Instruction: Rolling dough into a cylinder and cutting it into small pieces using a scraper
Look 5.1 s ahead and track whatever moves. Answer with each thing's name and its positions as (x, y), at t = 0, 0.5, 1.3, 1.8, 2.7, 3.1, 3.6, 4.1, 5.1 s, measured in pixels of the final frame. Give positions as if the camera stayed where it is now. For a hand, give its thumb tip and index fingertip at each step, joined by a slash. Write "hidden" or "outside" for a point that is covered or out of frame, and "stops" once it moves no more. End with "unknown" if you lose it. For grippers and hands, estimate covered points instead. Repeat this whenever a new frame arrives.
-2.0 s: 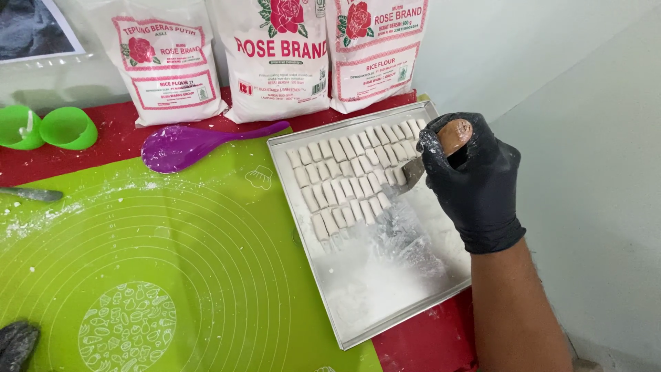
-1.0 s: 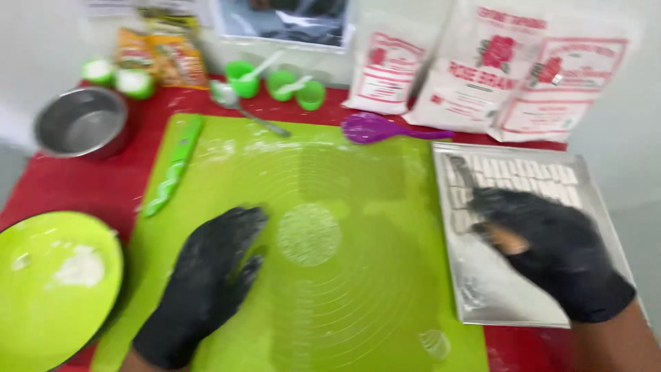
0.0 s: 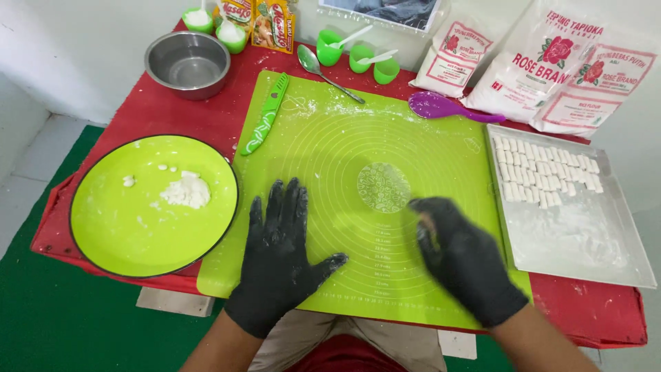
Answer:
metal scraper with wooden handle: (424, 219) (348, 224) (371, 231) (360, 174) (354, 221) (346, 202) (341, 159) (427, 229) (383, 174)
left hand: (347, 257)/(305, 190) (344, 258)/(304, 194) (345, 268)/(310, 200) (346, 268)/(310, 200) (345, 269)/(309, 201) (343, 269)/(307, 200) (345, 269)/(308, 200) (386, 278)/(368, 216) (396, 285)/(382, 221)
right hand: (423, 227)/(415, 207) (361, 260)/(347, 226) (385, 267)/(373, 232) (368, 198)/(358, 174) (362, 262)/(351, 224) (353, 237)/(344, 201) (348, 180)/(341, 156) (438, 255)/(429, 229) (391, 193)/(382, 168)

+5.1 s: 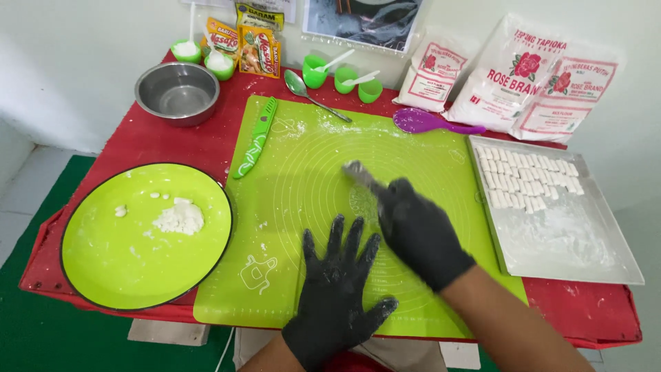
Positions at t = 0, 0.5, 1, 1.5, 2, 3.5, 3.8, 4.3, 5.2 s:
metal scraper with wooden handle: (375, 189) (384, 159) (395, 139) (395, 148) (405, 155) (406, 162) (406, 162) (409, 153) (417, 148)
left hand: (396, 299)/(377, 236) (396, 300)/(377, 237) (395, 300)/(376, 236) (395, 300)/(377, 236) (411, 206)/(406, 153) (380, 168)/(391, 137) (379, 158)/(387, 126) (372, 146)/(376, 114) (375, 149)/(383, 114)
right hand: (384, 207)/(373, 184) (382, 156)/(374, 139) (404, 151)/(400, 133) (410, 163)/(402, 145) (414, 173)/(413, 150) (407, 174)/(407, 153) (409, 175)/(408, 153) (418, 170)/(415, 147) (428, 156)/(421, 146)

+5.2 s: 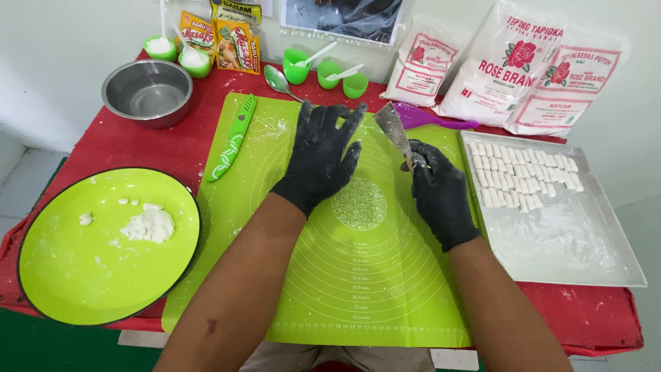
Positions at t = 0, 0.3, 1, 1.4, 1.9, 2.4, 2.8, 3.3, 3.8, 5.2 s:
metal scraper with wooden handle: (404, 147) (402, 149) (431, 156) (436, 178) (402, 202) (405, 196) (385, 187) (379, 203) (410, 160) (422, 155)
left hand: (359, 149)/(365, 111) (361, 160)/(374, 124) (352, 108)/(346, 59) (415, 319)/(412, 260) (414, 324)/(408, 261) (415, 325)/(409, 262) (420, 330)/(415, 267) stops
right hand: (415, 156)/(409, 145) (413, 155)/(406, 147) (439, 171)/(433, 149) (443, 197)/(451, 190) (413, 232)/(400, 196) (412, 217)/(404, 192) (396, 215)/(383, 178) (394, 232)/(376, 195) (408, 180)/(399, 157) (435, 175)/(426, 151)

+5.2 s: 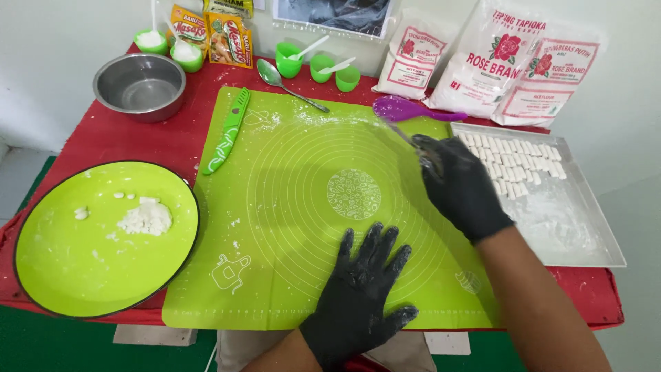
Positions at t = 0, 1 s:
metal scraper with wooden handle: (413, 145) (424, 230)
left hand: (414, 309)/(409, 249) (413, 317)/(418, 266)
right hand: (426, 163)/(417, 140) (426, 257)/(421, 227)

